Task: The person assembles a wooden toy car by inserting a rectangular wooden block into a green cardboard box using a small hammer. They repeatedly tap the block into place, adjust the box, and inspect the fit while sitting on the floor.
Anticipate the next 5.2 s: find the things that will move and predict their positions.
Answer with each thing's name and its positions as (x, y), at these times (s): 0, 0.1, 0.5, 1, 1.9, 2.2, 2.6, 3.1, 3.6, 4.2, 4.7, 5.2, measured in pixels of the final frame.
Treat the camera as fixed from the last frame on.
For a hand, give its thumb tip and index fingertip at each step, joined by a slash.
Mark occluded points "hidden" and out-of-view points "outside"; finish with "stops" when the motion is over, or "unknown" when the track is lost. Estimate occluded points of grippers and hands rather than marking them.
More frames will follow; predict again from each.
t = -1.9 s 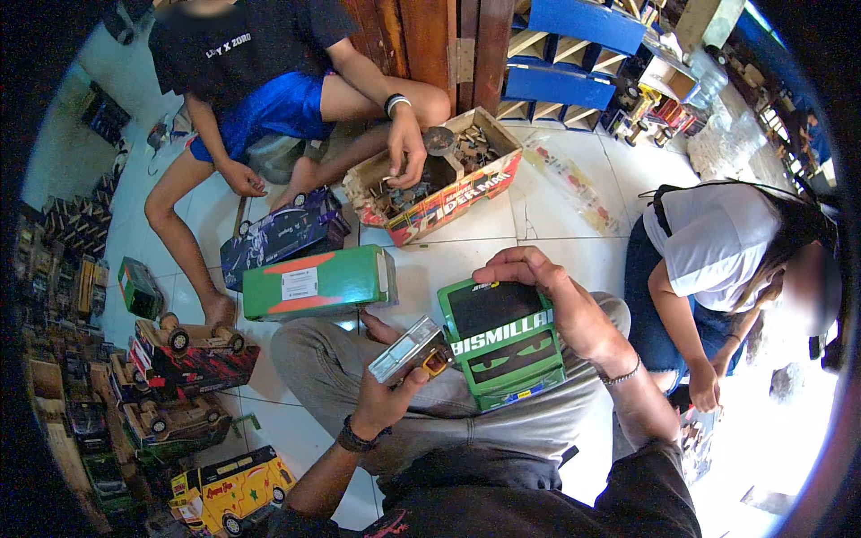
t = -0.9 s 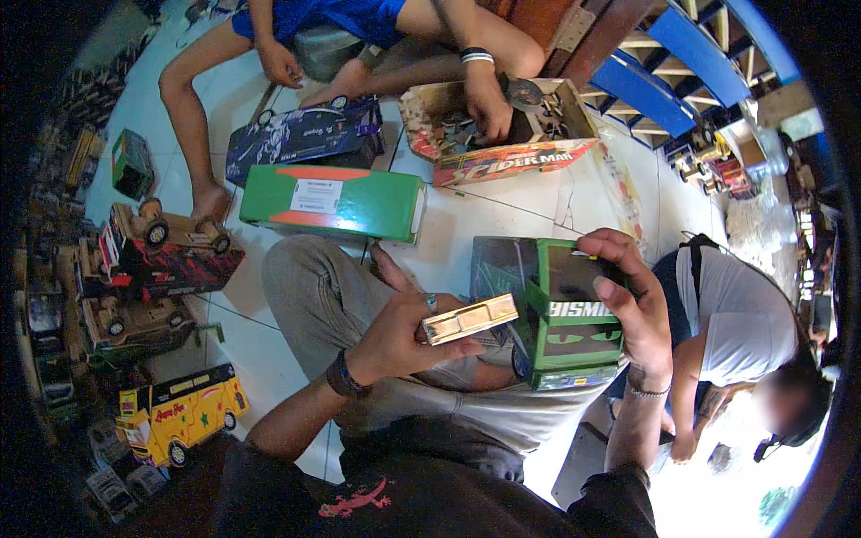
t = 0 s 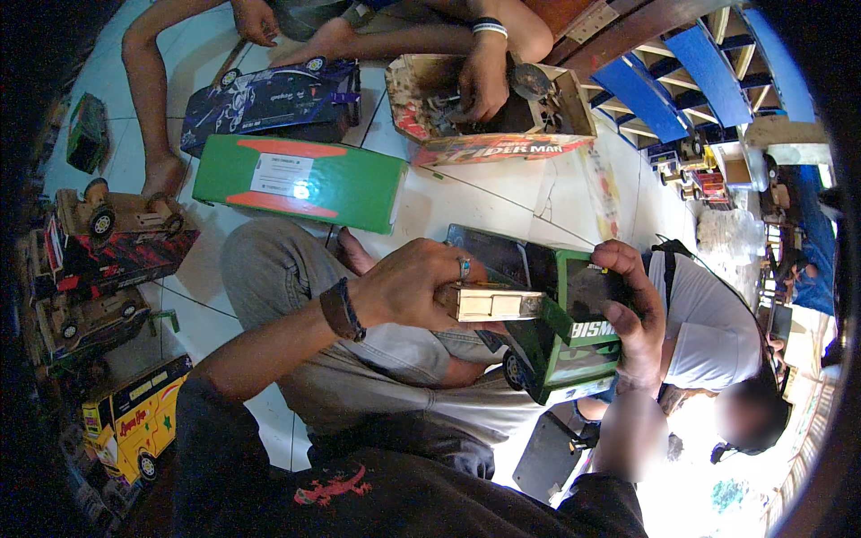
green toy bus with BISMILLAH windshield: (545, 316) (547, 316) (549, 318) (541, 318) (545, 324) (545, 329) (555, 324) (549, 303) (565, 250) (542, 268) (535, 246) (532, 248)
metal staple gun with yellow handle: (492, 303) (496, 303) (501, 300) (480, 293) (492, 302) (495, 307) (506, 304) (448, 271) (477, 256) (509, 223) (551, 109) (548, 134)
left hand: (478, 324)/(472, 295) (481, 323)/(473, 294) (493, 326)/(474, 292) (469, 333)/(465, 296) (476, 335)/(468, 297) (467, 312)/(470, 287) (485, 321)/(478, 282) (456, 305)/(451, 274) (515, 313)/(490, 282) (535, 286)/(497, 241) (549, 149)/(506, 120) (559, 170)/(515, 139)
right hand: (611, 312)/(595, 261) (609, 311)/(596, 259) (611, 314)/(598, 263) (608, 309)/(594, 261) (605, 313)/(590, 263) (606, 317)/(591, 268) (609, 314)/(598, 266) (629, 276)/(594, 243) (649, 231)/(623, 220) (614, 242)/(582, 217) (581, 279)/(549, 282) (532, 312)/(596, 191)

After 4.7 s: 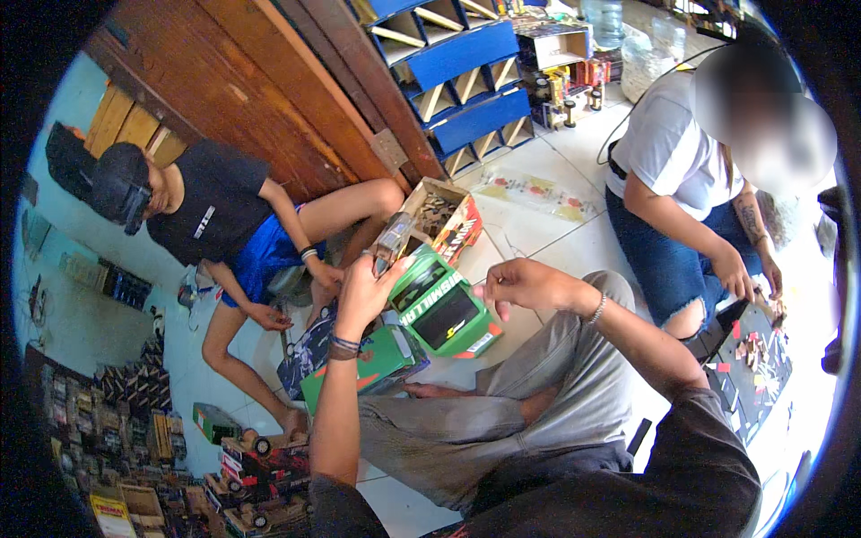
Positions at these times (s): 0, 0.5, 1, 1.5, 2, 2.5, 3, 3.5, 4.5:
green toy bus with BISMILLAH windshield: (441, 304) (439, 307) (447, 302) (454, 301) (448, 307) (447, 309) (449, 314) (457, 317) (462, 305)
metal staple gun with yellow handle: (391, 242) (392, 258) (390, 360) (437, 359) (440, 355) (450, 360) (467, 362) (470, 361) (463, 415)
left hand: (406, 259)/(389, 267) (407, 266)/(389, 274) (403, 363)/(398, 348) (449, 375)/(445, 349) (450, 371)/(450, 349) (461, 375)/(461, 353) (478, 377)/(470, 359) (479, 370)/(467, 360) (450, 401)/(468, 393)
right hand: (475, 291)/(492, 306) (468, 334)/(449, 242) (465, 251)/(452, 239) (491, 212)/(450, 221) (454, 247)/(452, 222) (451, 263)/(452, 227) (450, 263)/(456, 227) (454, 264)/(452, 224) (465, 243)/(458, 216)

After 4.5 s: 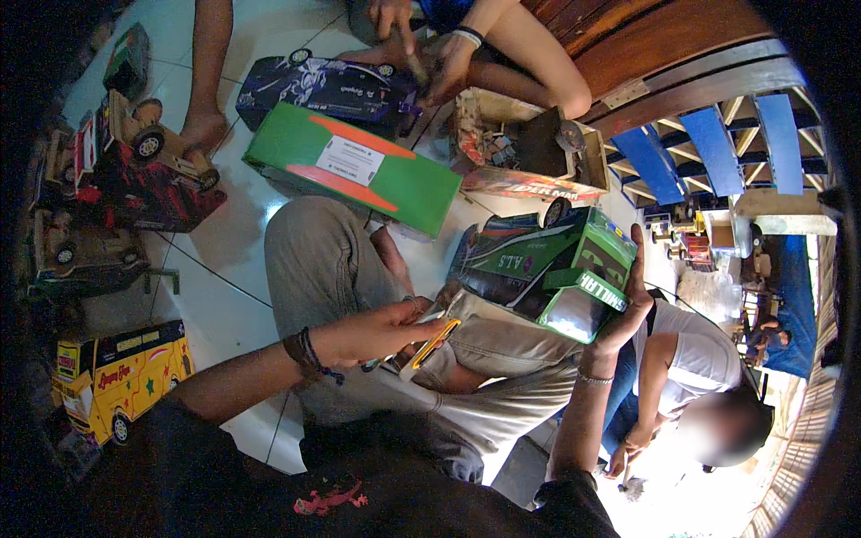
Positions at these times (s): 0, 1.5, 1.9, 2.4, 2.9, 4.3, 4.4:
green toy bus with BISMILLAH windshield: (549, 269) (581, 233) (585, 228) (580, 240) (573, 270) stops
metal staple gun with yellow handle: (428, 343) (504, 287) (503, 288) (511, 287) (500, 272) (411, 297) (402, 301)
left hand: (442, 326)/(443, 322) (490, 321)/(491, 290) (504, 321)/(504, 293) (514, 314)/(520, 290) (495, 298)/(485, 291) (416, 287)/(405, 290) (407, 291)/(391, 295)
right hand: (647, 277)/(635, 229) (652, 284)/(632, 232) (644, 287)/(633, 230) (651, 287)/(634, 231) (651, 284)/(633, 226) (623, 239)/(594, 209) (617, 241)/(589, 210)

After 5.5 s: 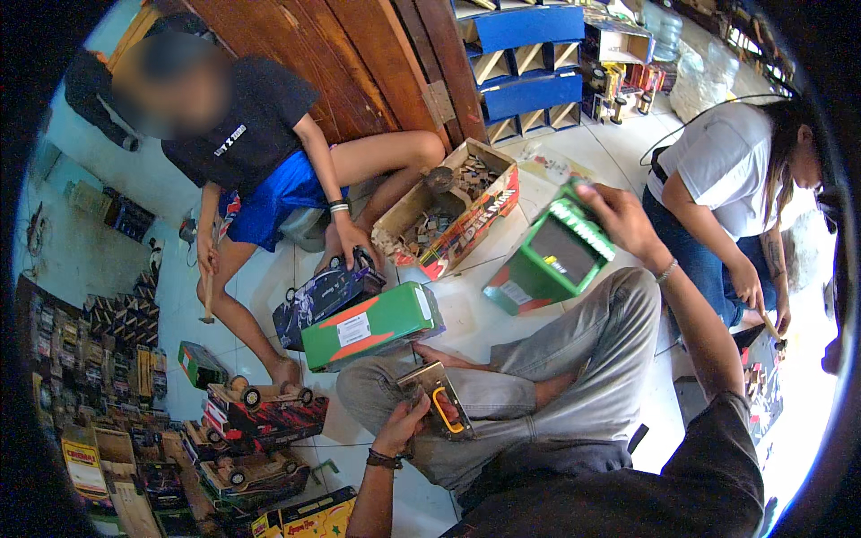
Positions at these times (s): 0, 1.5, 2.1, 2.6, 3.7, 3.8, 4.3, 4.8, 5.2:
green toy bus with BISMILLAH windshield: (552, 258) (510, 264) (498, 268) stops
metal staple gun with yellow handle: (439, 401) (427, 396) (442, 396) (462, 395) (446, 437) (448, 437) (459, 435) stops
green BISMILLAH visor strip: (323, 469) (323, 469) (323, 469) (323, 469) (329, 465) (336, 458) (360, 337) (534, 296) (530, 296)
left hand: (425, 395)/(433, 395) (402, 382)/(421, 388) (429, 386)/(441, 387) (466, 388)/(453, 396) (352, 452)/(347, 453) (349, 443)/(345, 443) (401, 383)/(371, 381) (515, 358)/(508, 342) (511, 367)/(498, 338)
right hand: (580, 193)/(583, 201) (567, 204)/(565, 222) (574, 212)/(570, 221) (592, 211)/(597, 204) (478, 430)/(465, 412) (483, 424)/(471, 407) (478, 365)/(469, 355) (550, 295)/(528, 290) (544, 286)/(529, 290)

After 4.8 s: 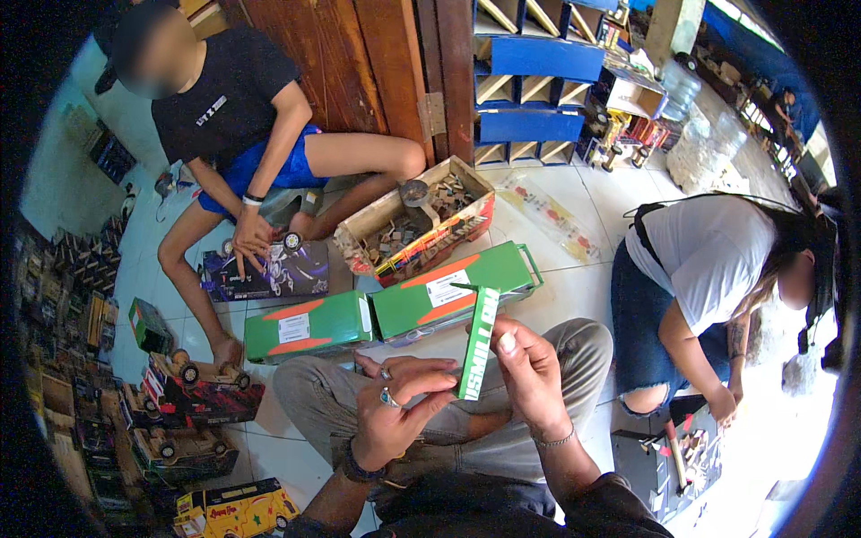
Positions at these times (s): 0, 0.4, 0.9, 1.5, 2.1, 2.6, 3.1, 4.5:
green BISMILLAH visor strip: (478, 343) (478, 340) (476, 344) (459, 349) (421, 339) (287, 350) (279, 375) (290, 376)
left hand: (451, 394)/(445, 378) (445, 401)/(436, 371) (419, 384)/(421, 361) (395, 355)/(407, 333) (364, 348)/(369, 327) (268, 379)/(262, 368) (271, 399)/(266, 393) (284, 405)/(282, 397)
right hand: (496, 342)/(475, 331) (492, 330)/(476, 330) (501, 340)/(494, 342) (479, 360)/(474, 361) (461, 357)/(439, 352) (321, 429)/(302, 374) (311, 436)/(286, 393) (332, 438)/(300, 407)

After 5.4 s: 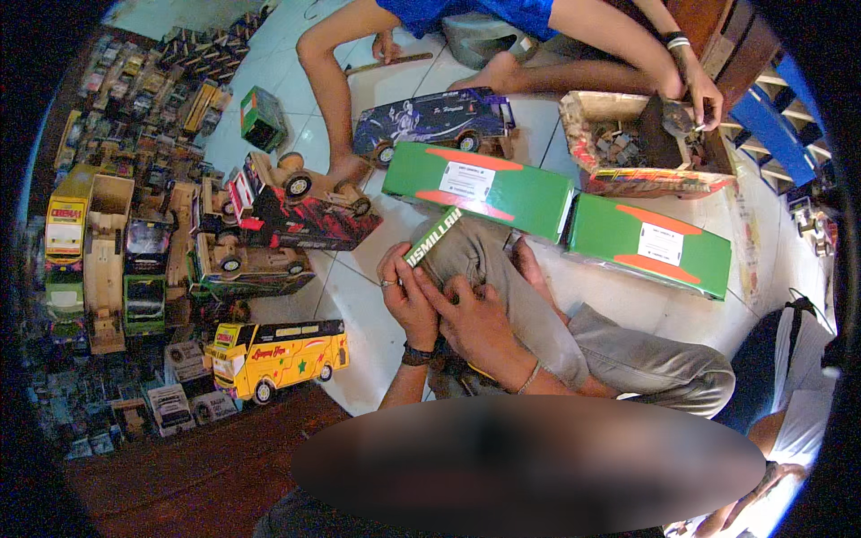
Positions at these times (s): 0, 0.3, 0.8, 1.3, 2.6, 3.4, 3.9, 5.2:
green BISMILLAH visor strip: (432, 237) (433, 237) (410, 229) (417, 209) (378, 275) (407, 260) (407, 269) hidden
left hand: (402, 260)/(406, 247) (405, 261)/(407, 246) (390, 254)/(388, 239) (415, 241)/(396, 224) (378, 295)/(335, 274) (417, 280)/(379, 251) (416, 292)/(376, 261) (406, 289)/(369, 260)
right hand: (443, 319)/(419, 274) (442, 320)/(416, 275) (423, 303)/(408, 269) (445, 319)/(449, 284) (488, 387)/(491, 368) (547, 328)/(560, 330) (554, 360)/(564, 358) (560, 338)/(565, 324)

